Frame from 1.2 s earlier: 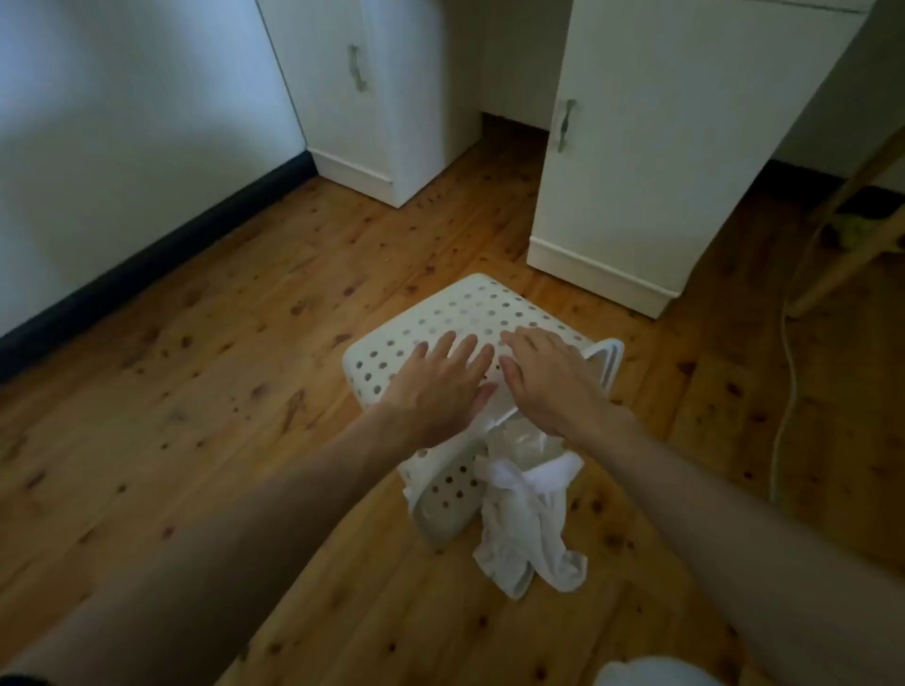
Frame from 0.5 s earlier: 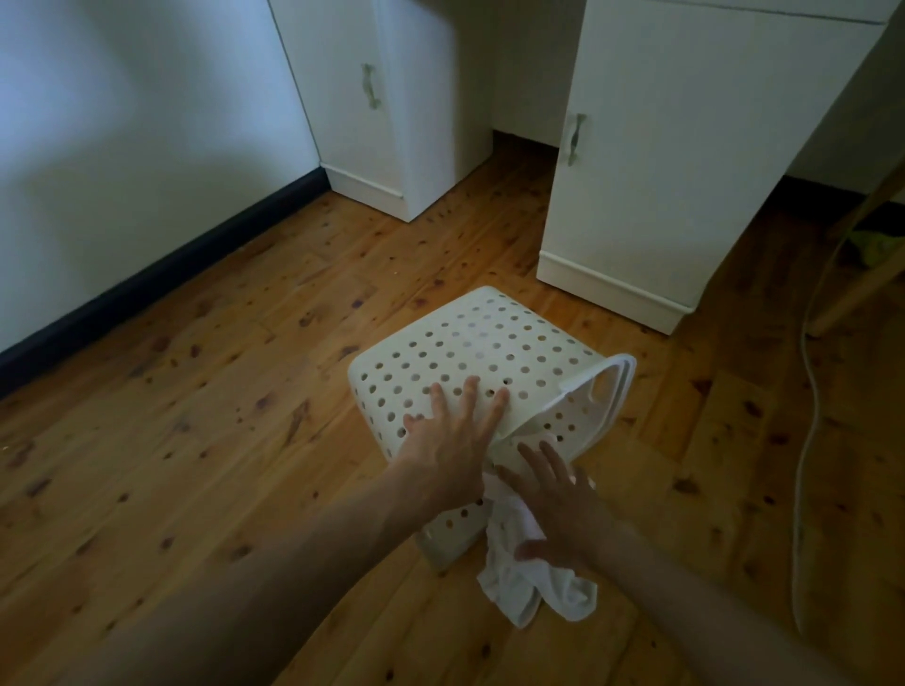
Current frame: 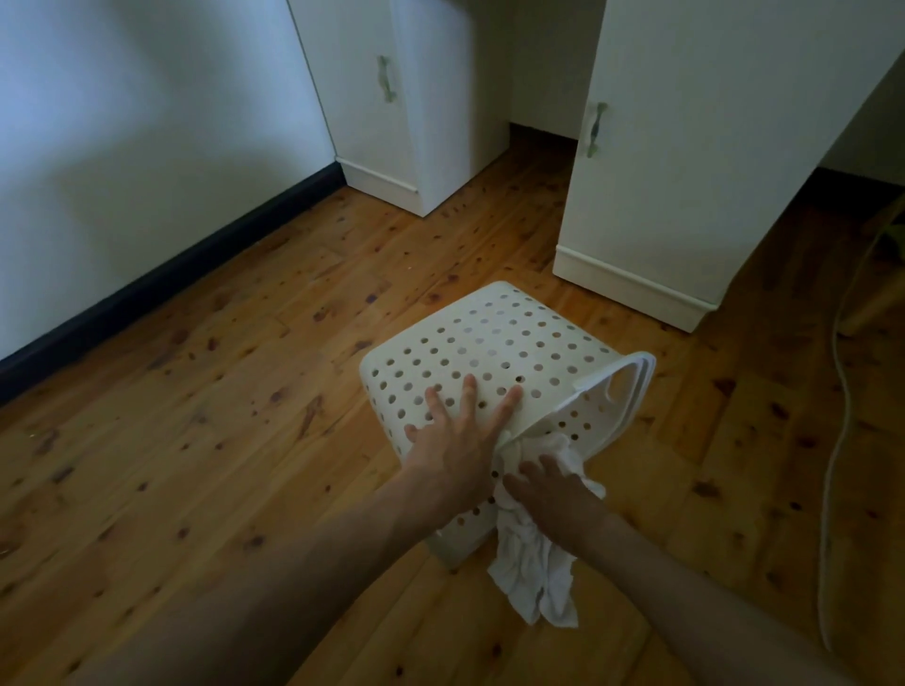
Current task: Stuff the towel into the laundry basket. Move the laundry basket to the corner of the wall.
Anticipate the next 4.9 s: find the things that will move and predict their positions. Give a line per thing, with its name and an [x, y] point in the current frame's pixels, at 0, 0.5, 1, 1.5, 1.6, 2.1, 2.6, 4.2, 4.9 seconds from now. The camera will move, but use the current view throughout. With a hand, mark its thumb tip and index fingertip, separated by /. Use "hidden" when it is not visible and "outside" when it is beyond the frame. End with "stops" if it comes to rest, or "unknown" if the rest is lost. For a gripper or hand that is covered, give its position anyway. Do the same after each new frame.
white perforated laundry basket: [498, 400] [499, 404] [562, 461] [526, 462] [513, 458] [478, 434] [458, 410] outside [178, 3]
white towel: [539, 530] [508, 467] [483, 444] [479, 499] [475, 497] [465, 493] [455, 472] hidden outside
left hand: [487, 474]/[514, 385] [483, 435]/[497, 360] [479, 392]/[499, 387] [407, 424]/[447, 398] [399, 424]/[429, 399] [383, 406]/[406, 374] [342, 391]/[342, 385] outside outside
right hand: [533, 504]/[509, 469] [527, 451]/[521, 430] [505, 422]/[516, 392] [493, 401]/[483, 370] [500, 374]/[490, 354] [617, 375]/[605, 297] [591, 354]/[584, 291] outside outside

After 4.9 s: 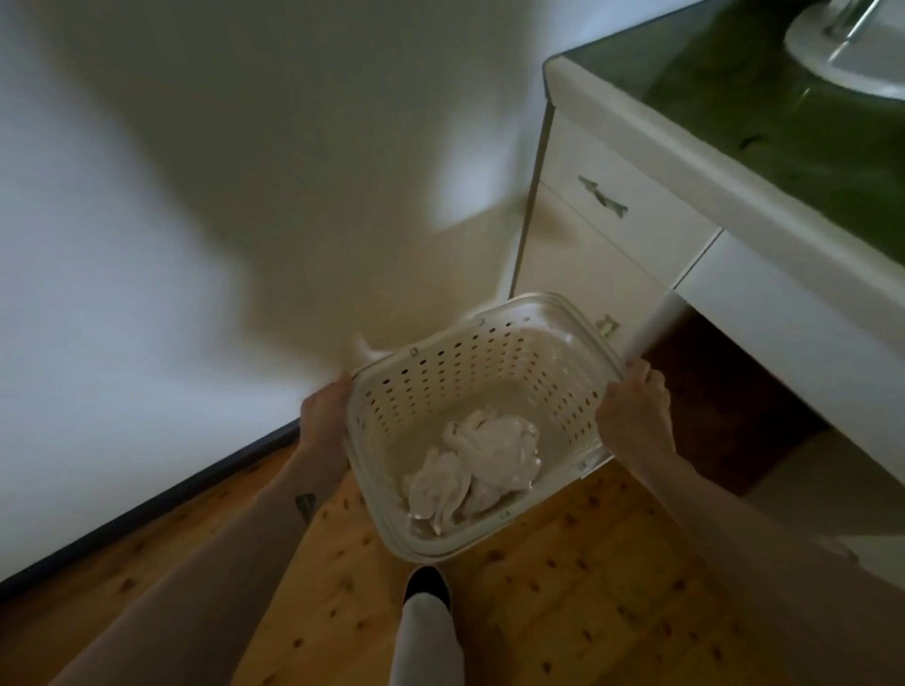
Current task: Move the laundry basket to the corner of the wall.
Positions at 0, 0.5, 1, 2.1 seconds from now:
white perforated laundry basket: [484, 426] [469, 362] [474, 359] [476, 348]
white towel: [474, 468] [463, 390] [470, 385] [475, 372]
left hand: [358, 383]/[374, 396] [380, 331]/[392, 338] [399, 333]/[403, 340] [403, 324]/[401, 327]
right hand: [609, 388]/[623, 372] [564, 339]/[569, 326] [550, 338]/[562, 323] [550, 332]/[558, 314]

